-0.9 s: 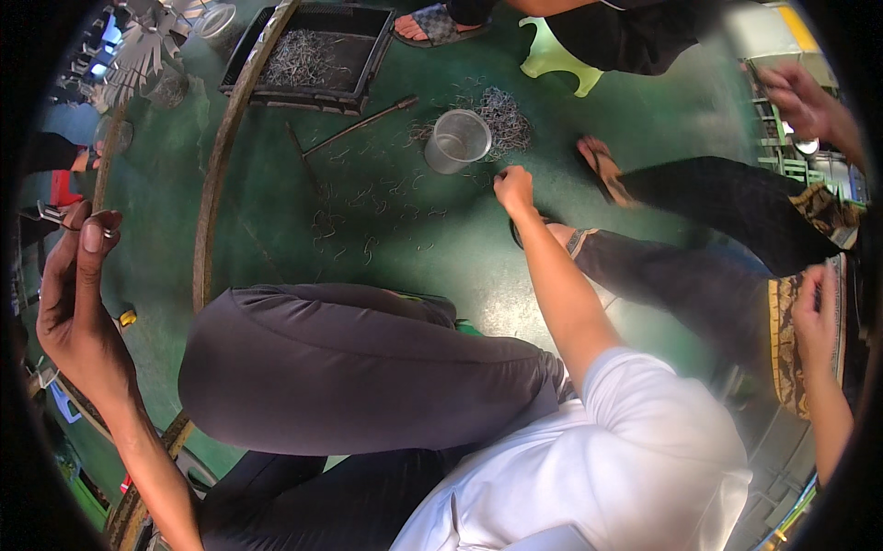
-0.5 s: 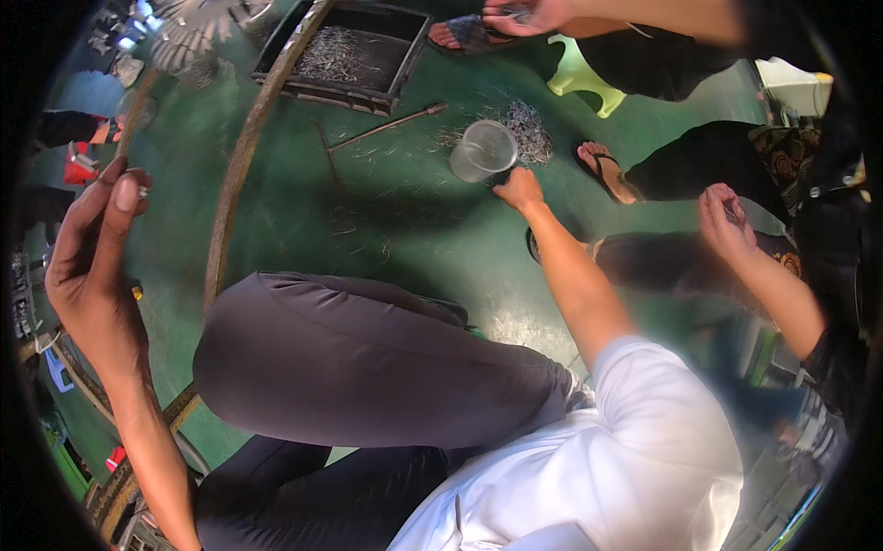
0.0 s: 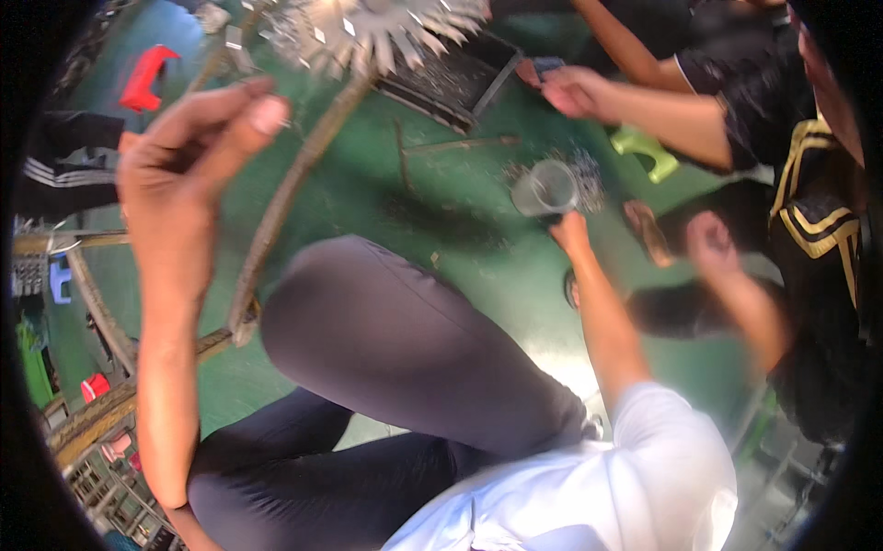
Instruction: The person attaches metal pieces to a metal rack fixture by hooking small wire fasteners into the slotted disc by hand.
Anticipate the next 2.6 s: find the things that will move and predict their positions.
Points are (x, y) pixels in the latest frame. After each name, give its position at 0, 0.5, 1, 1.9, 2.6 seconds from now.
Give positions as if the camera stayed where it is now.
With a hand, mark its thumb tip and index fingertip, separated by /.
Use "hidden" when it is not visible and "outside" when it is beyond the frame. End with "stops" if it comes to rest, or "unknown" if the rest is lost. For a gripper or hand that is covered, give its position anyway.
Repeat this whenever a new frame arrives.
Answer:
small silver metal piece: (284, 124) (276, 81) (301, 69) (338, 98) hidden
small wire hook: hidden hidden (391, 161) (348, 115) (365, 49)
left hand: (256, 121)/(255, 100) (289, 140)/(285, 115) (314, 129)/(312, 104) (333, 145)/(333, 118) (375, 98)/(364, 106)
right hand: (550, 225)/(555, 216) (523, 265)/(528, 253) (414, 170)/(414, 164) (359, 128)/(358, 110) (372, 64)/(385, 63)

